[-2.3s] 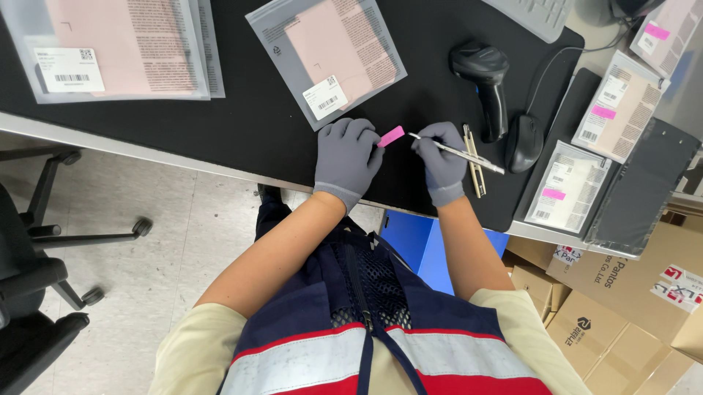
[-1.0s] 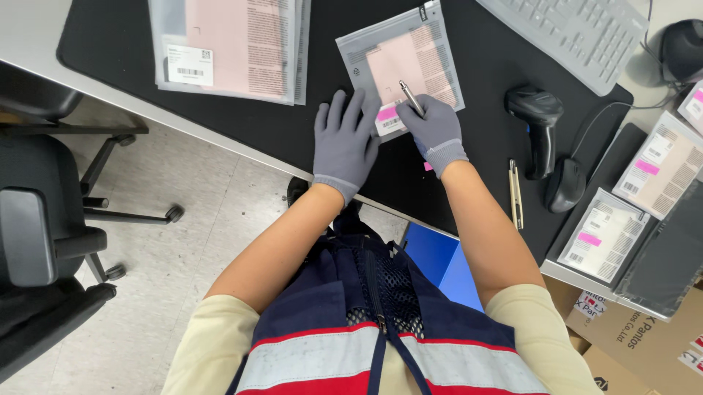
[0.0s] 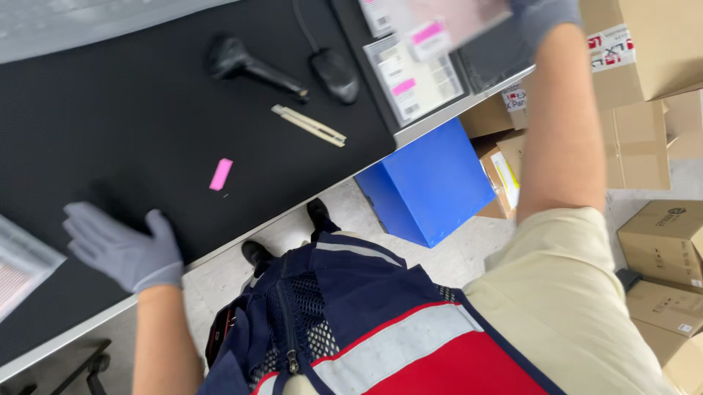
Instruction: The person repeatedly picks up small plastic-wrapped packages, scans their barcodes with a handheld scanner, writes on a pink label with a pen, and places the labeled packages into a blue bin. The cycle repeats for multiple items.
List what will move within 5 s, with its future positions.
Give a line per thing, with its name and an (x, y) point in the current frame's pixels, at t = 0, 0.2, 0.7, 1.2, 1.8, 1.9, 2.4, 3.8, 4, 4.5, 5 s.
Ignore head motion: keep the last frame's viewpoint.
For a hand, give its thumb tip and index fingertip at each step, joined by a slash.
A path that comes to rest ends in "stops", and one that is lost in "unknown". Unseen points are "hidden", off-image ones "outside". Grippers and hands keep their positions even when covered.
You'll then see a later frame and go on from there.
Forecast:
pink item in clear zip bag: (456, 13) (502, 40) (493, 54) (493, 54) (493, 54) (493, 54) (493, 54) (493, 54) (493, 54) (493, 54) (514, 30)
pink item in clear zip bag: (16, 263) outside outside outside (73, 191) (56, 189) (56, 189) (56, 189) (79, 172) (292, 94) (491, 18)
black handheld barcode scanner: (247, 66) (247, 66) (247, 66) (247, 66) (166, 131) (169, 140) (221, 126) (246, 96) stops
silver pen: (499, 30) (560, 7) (431, 36) (284, 69) (152, 94) (153, 107) (211, 102) (154, 114) (124, 155) (365, 91) (543, 43)
pink sticky label: (427, 33) (485, 65) (487, 74) (487, 74) (487, 74) (487, 74) (487, 74) (487, 74) (487, 74) (487, 74) (502, 62)
left hand: (155, 217)/(78, 211) (138, 229)/(61, 223) (65, 257)/(2, 254) outside (240, 185)/(187, 150) (248, 188)/(198, 153) (239, 200)/(199, 171) (206, 213)/(192, 210) (200, 212)/(187, 208) (242, 154)/(233, 123) (436, 40)/(429, 29)
right hand: outside (535, 25)/(541, 25) (493, 9)/outside (275, 99)/(292, 79) (157, 117)/(170, 133) (153, 133)/(171, 149) (209, 123)/(230, 137) (137, 144)/(143, 132) (120, 139)/(114, 131) (439, 50)/(452, 39) (548, 30)/(547, 30)

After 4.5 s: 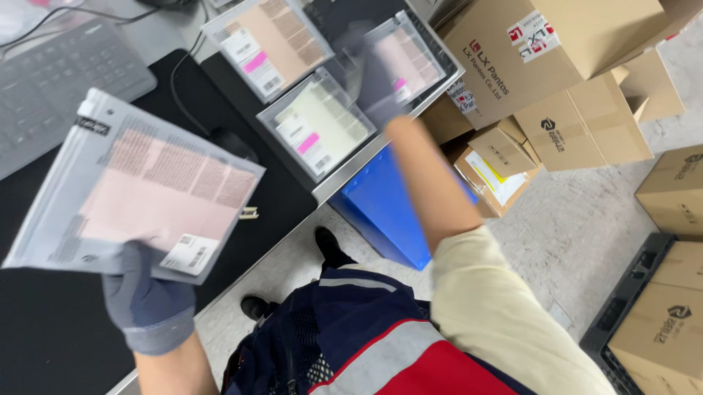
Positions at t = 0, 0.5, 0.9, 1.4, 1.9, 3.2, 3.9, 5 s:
pink item in clear zip bag: (406, 59) (410, 26) outside (389, 34) (381, 41) (414, 48) stops
pink item in clear zip bag: (143, 192) (353, 38) (391, 37) (400, 58) hidden hidden hidden hidden
dark gray item in clear zip bag: outside outside outside outside outside (1, 284) outside outside
black handheld barcode scanner: (154, 178) (154, 178) (154, 178) (154, 178) (154, 178) (176, 151) (124, 209) (157, 162)
silver pen: (276, 132) (448, 27) outside (446, 34) (411, 16) (172, 136) (90, 202) (177, 239)
pink sticky label: (399, 83) (409, 60) (458, 8) (384, 63) (377, 73) (404, 78) stops
pink sticky label: hidden hidden hidden hidden hidden (38, 392) (38, 392) (62, 364)
left hand: (134, 250)/(122, 221) (317, 69)/(312, 59) (359, 54)/(351, 54) (336, 91)/(315, 74) (197, 288)/(144, 289) (147, 270)/(93, 257) (153, 284)/(128, 277) (141, 288)/(125, 283)
right hand: (334, 72)/(346, 57) (448, 14)/(447, 13) outside (424, 33)/(438, 21) (402, 28)/(390, 26) (165, 157)/(182, 155) (97, 227)/(132, 220) (144, 258)/(142, 256)

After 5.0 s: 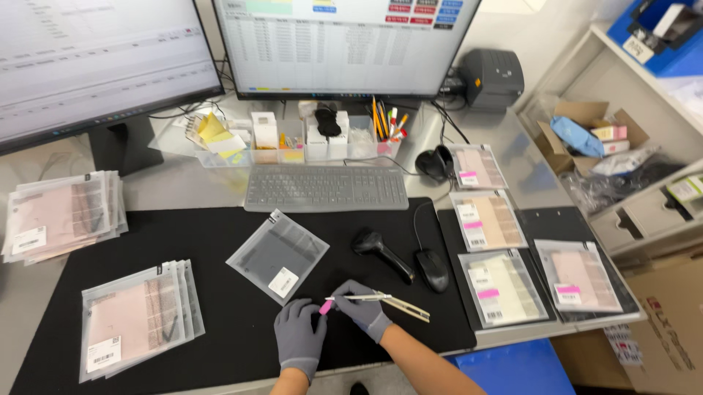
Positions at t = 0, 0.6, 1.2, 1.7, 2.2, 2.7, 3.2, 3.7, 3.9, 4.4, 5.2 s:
silver pen: (360, 297) (358, 294) (361, 294) (363, 288) (375, 290) (369, 298) (371, 295) (373, 294) stops
pink sticky label: (326, 306) (340, 301) (331, 303) (324, 293) (294, 297) (290, 295) (292, 291) (295, 290) stops
right hand: (335, 297)/(333, 296) (338, 296)/(335, 292) (337, 297)/(335, 292) (340, 287)/(340, 285) (349, 298)/(349, 295) (342, 304)/(343, 303) (345, 302)/(345, 301) (347, 299)/(347, 298) (347, 300)/(348, 299) (349, 298)/(350, 297) (351, 294)/(351, 293)

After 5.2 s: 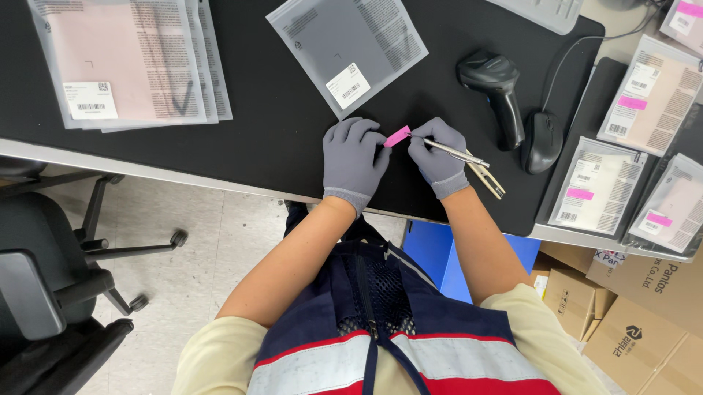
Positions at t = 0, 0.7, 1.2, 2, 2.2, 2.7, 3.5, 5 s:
dark gray item in clear zip bag: (347, 46) (347, 46) (347, 46) (347, 46) (347, 46) (347, 46) (536, 11) (683, 6)
silver pen: (450, 149) (472, 150) (387, 133) (373, 125) (415, 88) (381, 56) hidden (570, 89)
pink sticky label: (398, 136) (394, 134) (391, 120) (373, 107) (387, 91) (371, 80) (462, 52) (682, 19)
left hand: (386, 148)/(381, 142) (384, 148)/(378, 142) (388, 144)/(381, 124) (381, 128)/(366, 111) (384, 136)/(373, 122) (367, 130)/(358, 81) (364, 120)/(333, 65) (347, 77)/(338, 36)
right hand: (417, 137)/(418, 136) (449, 128)/(436, 124) (393, 136)/(409, 108) (392, 126)/(380, 126) (405, 91)/(409, 88) (376, 73)/(386, 76) (558, 50)/(574, 29) (586, 95)/(583, 81)

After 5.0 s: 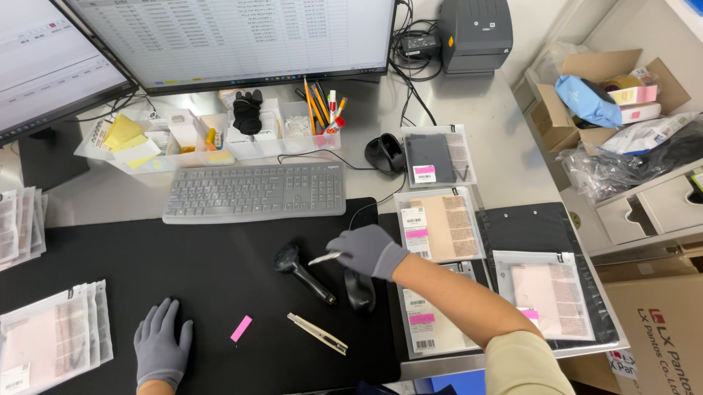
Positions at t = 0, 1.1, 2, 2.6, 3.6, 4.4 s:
pink item in clear zip bag: (44, 342) (44, 342) (44, 342) (78, 368) (140, 327) (121, 335)
silver pen: (325, 258) (230, 366) (214, 366) (256, 371) (305, 264) (304, 265)
left hand: (188, 324)/(173, 303) (189, 331)/(172, 312) (191, 334)/(183, 313) (128, 394)/(108, 356) (241, 363)/(216, 327) (242, 370)/(222, 337)
right hand: (340, 255)/(334, 248) (223, 385)/(221, 376) (223, 366)/(220, 353) (252, 377)/(250, 357) (295, 280)/(312, 271) (291, 278)/(299, 284)

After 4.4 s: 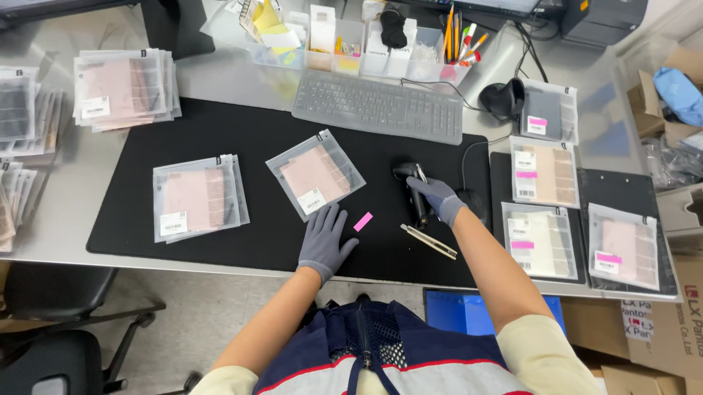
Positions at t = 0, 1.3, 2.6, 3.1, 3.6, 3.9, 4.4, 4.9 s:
pink item in clear zip bag: (623, 247) (623, 247) (623, 247) (623, 247) (623, 247) (623, 247) (623, 247) (578, 245)
pink item in clear zip bag: (315, 174) (315, 174) (334, 166) (338, 171) (338, 171) (338, 171) (325, 174) (361, 174)
silver pen: (422, 174) (390, 177) (397, 245) (399, 246) (400, 244) (393, 237) (523, 286) (646, 282)
pink sticky label: (607, 258) (607, 258) (607, 258) (607, 258) (607, 258) (607, 258) (607, 258) (568, 257)
left hand: (356, 243)/(342, 212) (349, 222)/(345, 209) (323, 201)/(301, 175) (349, 236)/(342, 229) (342, 237)/(335, 230) (343, 239)/(335, 230) (302, 189)/(260, 165) (372, 212)/(349, 196)
right hand: (409, 182)/(407, 191) (386, 180)/(388, 182) (396, 230)/(378, 244) (382, 242)/(381, 243) (382, 242)/(380, 239) (375, 235)/(373, 235) (519, 267)/(493, 272) (604, 258)/(626, 267)

